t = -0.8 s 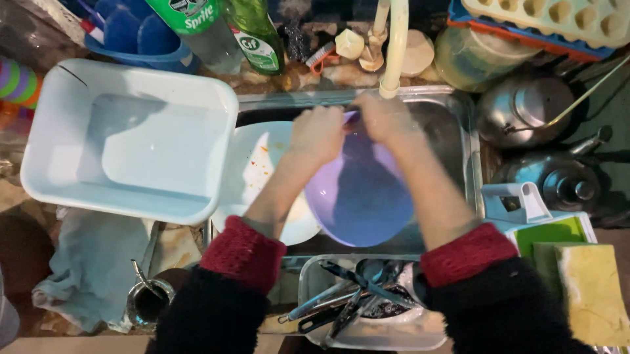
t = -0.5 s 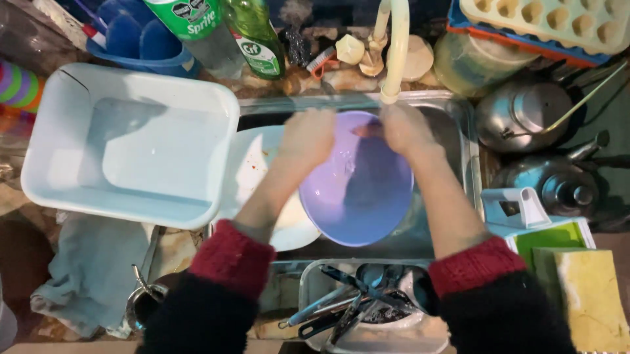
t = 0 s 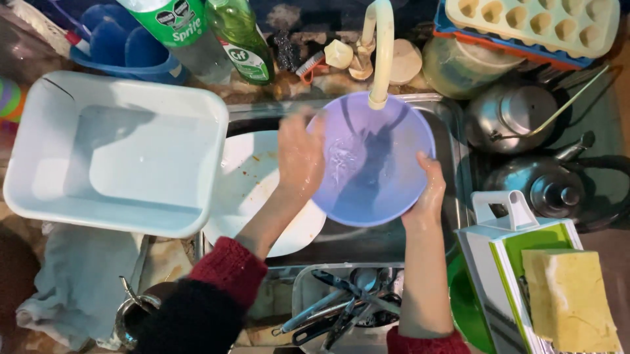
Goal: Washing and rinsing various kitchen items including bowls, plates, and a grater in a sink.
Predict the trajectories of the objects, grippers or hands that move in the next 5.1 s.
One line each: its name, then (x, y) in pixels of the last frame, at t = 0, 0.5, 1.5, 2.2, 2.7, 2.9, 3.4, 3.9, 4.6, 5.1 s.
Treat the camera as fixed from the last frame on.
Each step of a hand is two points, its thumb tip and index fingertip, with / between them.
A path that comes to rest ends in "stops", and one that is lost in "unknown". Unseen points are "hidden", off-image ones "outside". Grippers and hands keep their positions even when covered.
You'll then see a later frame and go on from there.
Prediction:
purple plastic bowl: (370, 159) (376, 156) (391, 158) (378, 164) (378, 163) (376, 161) (370, 172) (385, 164) (420, 151) (356, 160)
left hand: (326, 142)/(324, 120) (362, 187)/(368, 181) (347, 195)/(358, 168) (360, 199)/(368, 190) (352, 177)/(363, 161) (391, 198)/(405, 169) (372, 211)/(391, 194) (404, 204)/(424, 174) (389, 181)/(362, 142) (302, 137)/(318, 117)
right hand: (420, 154)/(407, 141) (428, 170)/(406, 152) (439, 173)/(445, 140) (438, 165)/(429, 144) (441, 172)/(421, 156) (445, 168)/(424, 154) (437, 173)/(419, 163) (447, 172)/(430, 155) (407, 166)/(458, 135) (398, 156)/(406, 140)

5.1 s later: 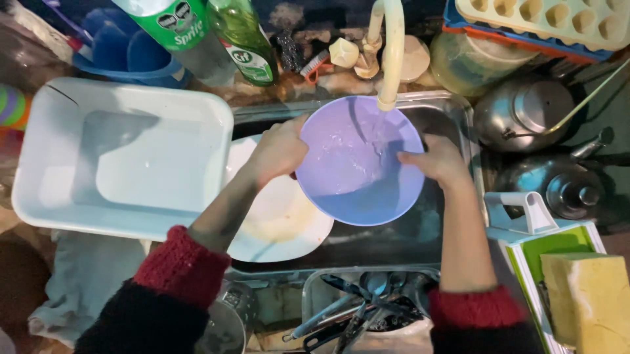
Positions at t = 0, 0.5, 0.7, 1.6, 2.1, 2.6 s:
purple plastic bowl: (360, 160) (364, 192) (353, 169) (384, 166) (376, 166) (366, 167)
left hand: (304, 139)/(320, 118) (330, 141)/(328, 144) (307, 137)/(307, 136) (390, 199)/(404, 181) (361, 183)/(368, 171) (376, 179)/(389, 145)
right hand: (404, 155)/(412, 138) (357, 124)/(361, 119) (375, 141)/(395, 134) (441, 186)/(421, 170) (438, 184)/(415, 165) (430, 182)/(413, 165)

